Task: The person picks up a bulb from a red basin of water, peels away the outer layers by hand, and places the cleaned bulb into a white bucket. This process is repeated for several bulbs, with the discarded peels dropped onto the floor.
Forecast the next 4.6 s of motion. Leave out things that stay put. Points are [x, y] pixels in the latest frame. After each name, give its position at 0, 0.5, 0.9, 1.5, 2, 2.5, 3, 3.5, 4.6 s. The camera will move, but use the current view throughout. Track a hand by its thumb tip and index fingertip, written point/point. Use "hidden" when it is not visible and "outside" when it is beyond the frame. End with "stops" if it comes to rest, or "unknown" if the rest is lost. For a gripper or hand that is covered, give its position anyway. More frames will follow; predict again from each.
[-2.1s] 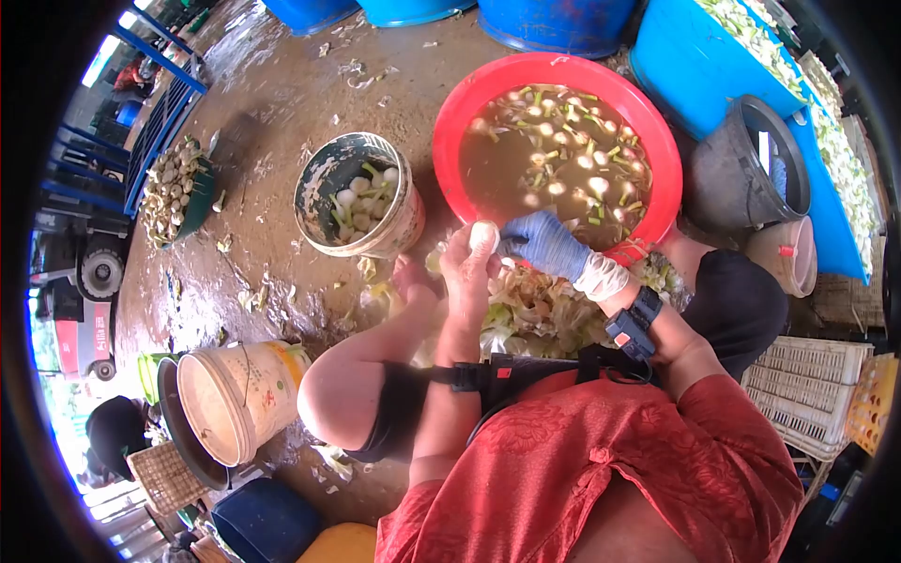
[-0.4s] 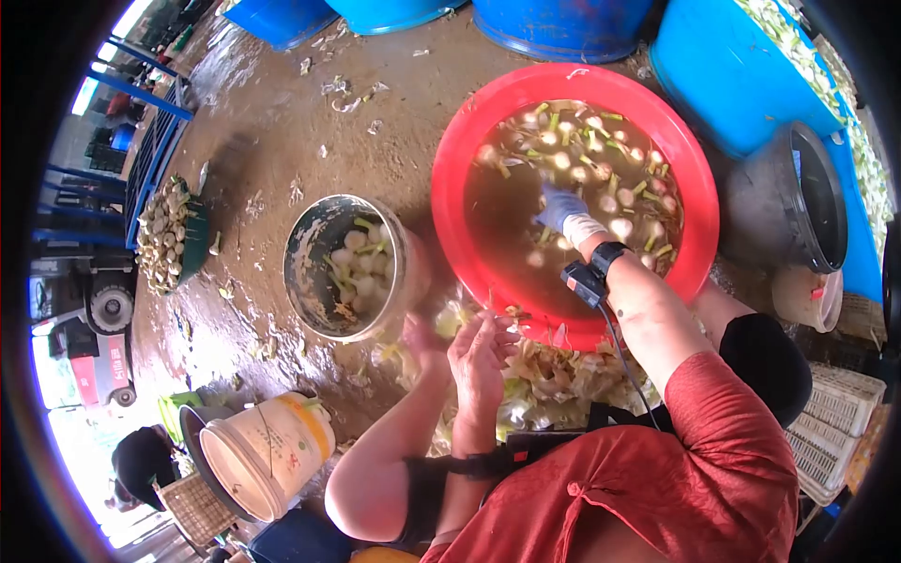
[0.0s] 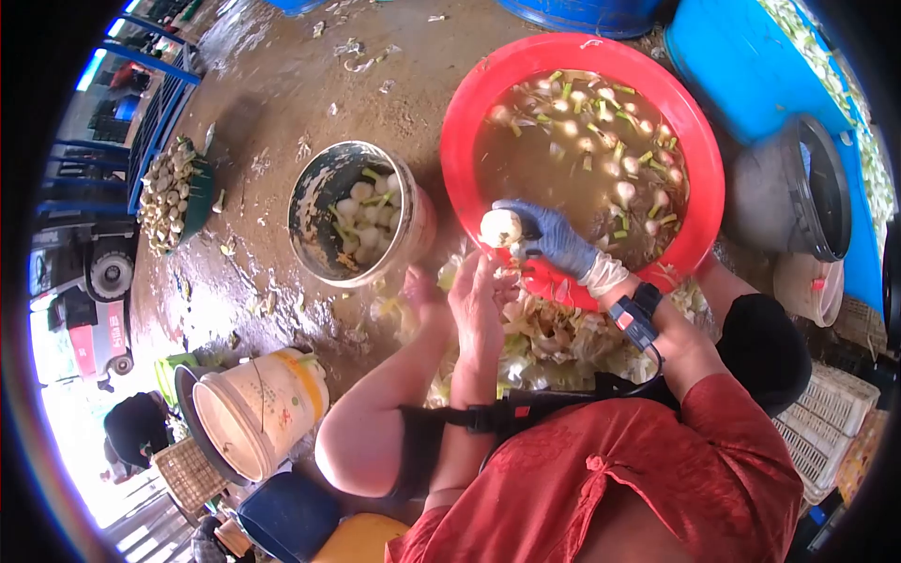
white bulb with green stem: [500, 228] [481, 284] [484, 294] [488, 296] [491, 310] [501, 303] [518, 320] [401, 277] hidden
small dark-handled knife: hidden [513, 283] [511, 286] [522, 275] [542, 265] [533, 289] [547, 291] hidden hidden
left hand: [488, 261]/[491, 252] [495, 290]/[474, 266] [495, 297]/[477, 277] [496, 306]/[480, 281] [467, 314]/[484, 288] [510, 308]/[509, 289] [519, 307]/[524, 295] [382, 295]/[423, 265] [484, 283]/[480, 256]
right hand: [512, 251]/[498, 207] [509, 284]/[510, 277] [510, 286]/[517, 282] [515, 277]/[524, 275] [545, 276]/[536, 257] [526, 292]/[526, 286] [539, 310]/[530, 296] [548, 299]/[543, 283] [516, 281]/[506, 253]

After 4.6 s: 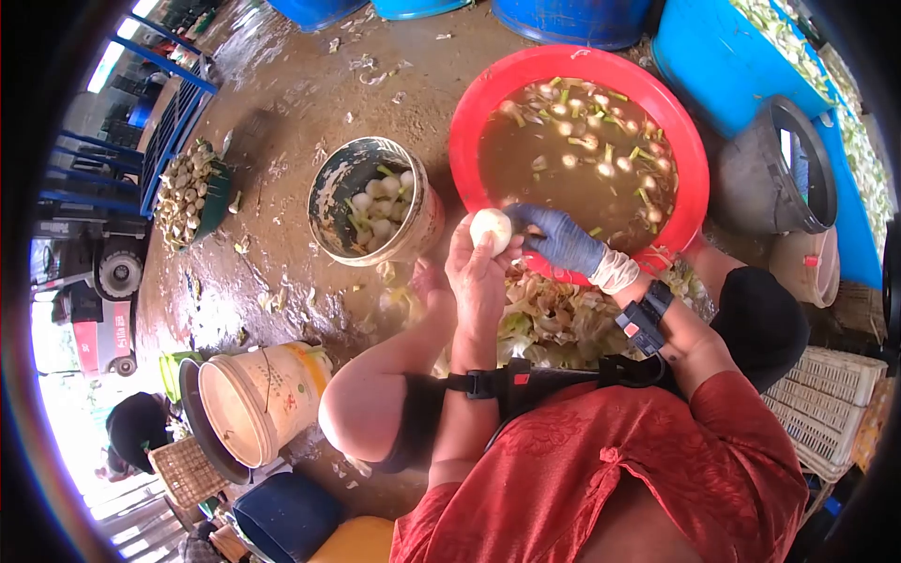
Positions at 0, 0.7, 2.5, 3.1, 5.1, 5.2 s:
white bulb with green stem: [490, 229] [501, 247] [486, 261] [504, 256] [608, 195] [744, 32]
small dark-handled knife: hidden [533, 232] hidden [532, 262] hidden hidden
left hand: [486, 234]/[483, 213] [512, 260]/[493, 235] [492, 263]/[481, 243] [517, 267]/[502, 237] [518, 237]/[531, 246] [536, 242]/[543, 247]
right hand: [514, 241]/[505, 217] [524, 235]/[522, 234] [603, 179]/[595, 174] [520, 269]/[530, 261] [646, 180]/[635, 178] [765, 79]/[762, 71]

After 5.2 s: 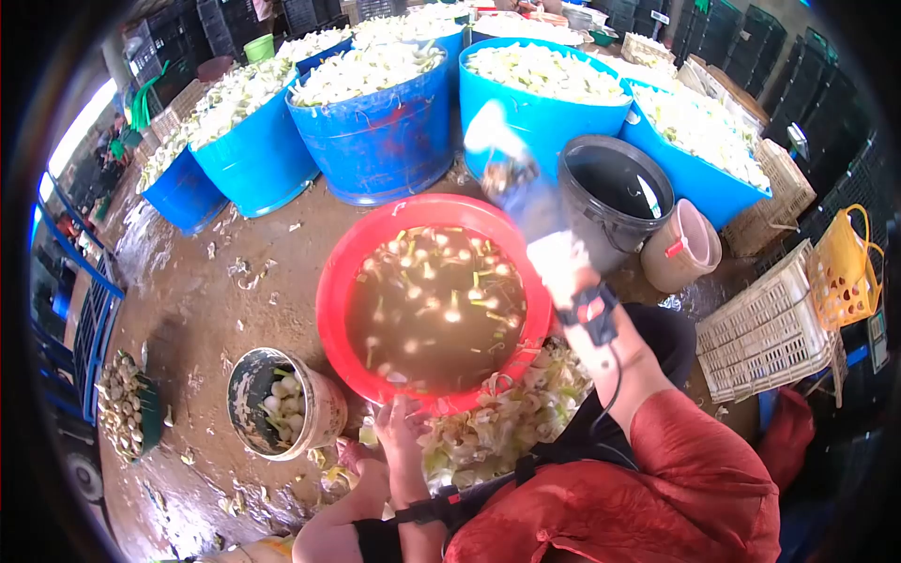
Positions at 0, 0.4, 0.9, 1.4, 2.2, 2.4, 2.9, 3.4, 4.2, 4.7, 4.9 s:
white bulb with green stem: hidden hidden [373, 375] [353, 406] [369, 419] [363, 424] [363, 420] [383, 420] [378, 436] hidden hidden
left hand: [396, 398]/[407, 398] [441, 406]/[447, 409] [384, 405]/[391, 405] [341, 420]/[340, 405] [372, 428]/[356, 412] [359, 432]/[349, 413] [347, 420]/[351, 403] [391, 420]/[378, 411] [360, 424]/[372, 419] [339, 410]/[350, 406] [362, 400]/[368, 394]
right hand: [520, 157]/[514, 152] [411, 337]/[411, 333] [378, 380]/[370, 371] [370, 411]/[352, 387] [379, 403]/[382, 397] [396, 381]/[398, 377] [380, 419]/[374, 411] [392, 414]/[392, 411] [417, 339]/[406, 343] [425, 333]/[415, 323] [450, 327]/[440, 318]

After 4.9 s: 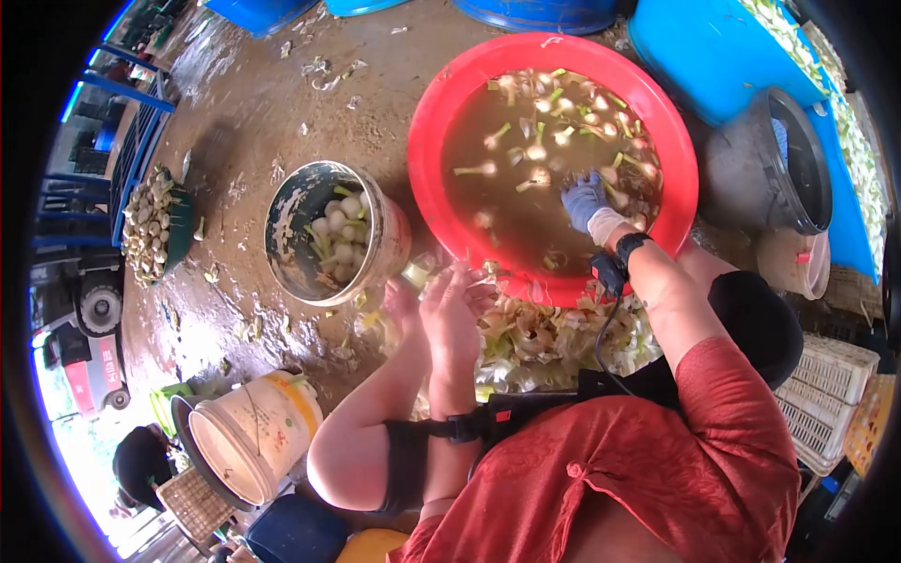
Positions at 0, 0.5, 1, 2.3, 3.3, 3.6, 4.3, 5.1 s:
white bulb with green stem: hidden [469, 269] [456, 286] [468, 300] [453, 310] [492, 302] hidden hidden
small dark-handled knife: hidden [504, 264] [492, 280] [502, 295] hidden hidden hidden [499, 273]
left hand: [458, 272]/[467, 264] [462, 283]/[466, 261] [471, 299]/[443, 272] [455, 296]/[468, 287] [434, 296]/[450, 287] [485, 287]/[487, 282] [520, 285]/[519, 277] [478, 289]/[466, 269]
right hand: [571, 199]/[562, 184] [504, 265]/[494, 257] [480, 284]/[487, 276] [490, 310]/[488, 296] [523, 314]/[514, 296] [510, 318]/[504, 333] [535, 197]/[542, 180] [490, 273]/[491, 270]

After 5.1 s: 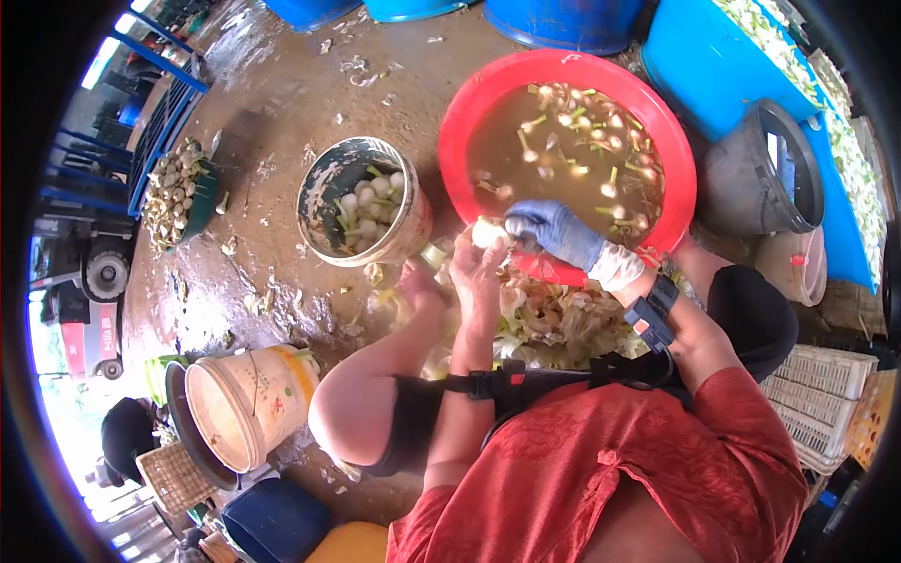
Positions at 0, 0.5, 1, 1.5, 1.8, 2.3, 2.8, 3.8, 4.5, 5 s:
white bulb with green stem: [489, 234] [491, 245] [489, 255] [493, 258] [514, 263] [495, 274] hidden hidden hidden hidden
white bulb with green stem: [504, 191] [504, 191] [504, 191] [504, 191] [504, 191] [504, 191] [504, 191] [481, 235] [492, 242] [489, 253]
small dark-handled knife: [518, 228] [515, 240] [519, 247] [523, 253] hidden hidden hidden [512, 228] [519, 235] [520, 241]
left hand: [499, 240]/[489, 224] [501, 252]/[487, 235] [477, 254]/[498, 242] [487, 248]/[501, 250] [519, 270]/[520, 244] [476, 253]/[490, 246] [440, 239]/[456, 236] [482, 235]/[483, 221] [486, 246]/[490, 231] [493, 258]/[492, 246]
right hand: [511, 225]/[511, 227] [513, 239]/[521, 239] [539, 228]/[551, 226] [514, 261]/[510, 251] [525, 256]/[525, 254] [567, 192]/[541, 184] [500, 201]/[490, 177] [499, 243]/[490, 217] [511, 230]/[503, 226] [540, 210]/[540, 206]

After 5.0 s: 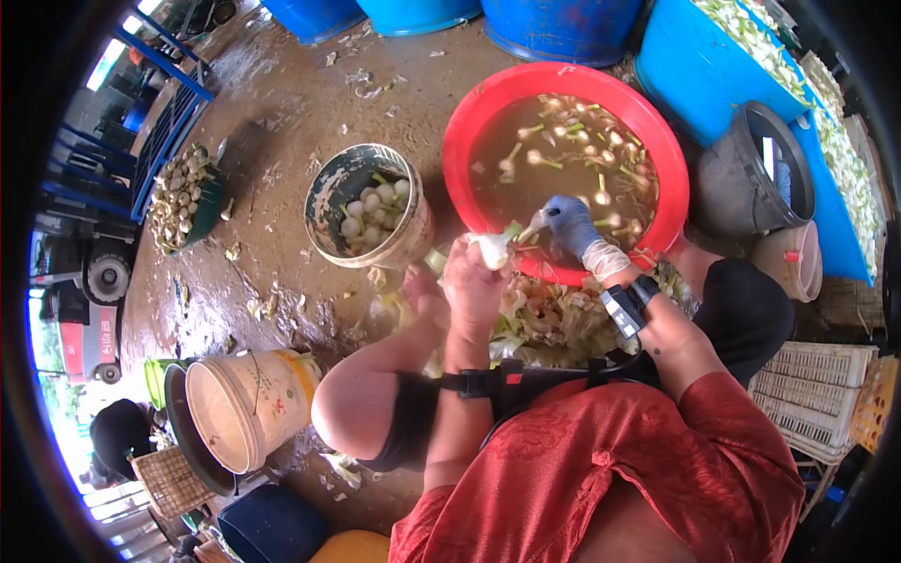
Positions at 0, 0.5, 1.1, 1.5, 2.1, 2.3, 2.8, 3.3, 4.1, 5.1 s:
white bulb with green stem: [491, 249] [494, 247] [510, 246] [502, 264] hidden hidden hidden hidden hidden hidden
white bulb with green stem: [535, 158] [535, 158] [535, 158] [535, 158] [535, 158] [535, 158] [489, 207] [482, 234] [473, 237] [502, 254]
left hand: [496, 250]/[495, 240] [503, 244]/[503, 234] [506, 248]/[507, 232] [488, 245]/[499, 238] [462, 228]/[474, 228] [476, 225]/[483, 222] [472, 214]/[471, 209] [495, 242]/[477, 221] [459, 242]/[464, 222] [502, 247]/[507, 237]
right hand: [539, 212]/[539, 208] [515, 251]/[509, 240] [530, 250]/[520, 246] [549, 219]/[540, 212] [520, 182]/[519, 167] [531, 161]/[541, 144] [495, 224]/[484, 215] [502, 231]/[500, 221] [524, 277]/[527, 276] [517, 249]/[514, 248]

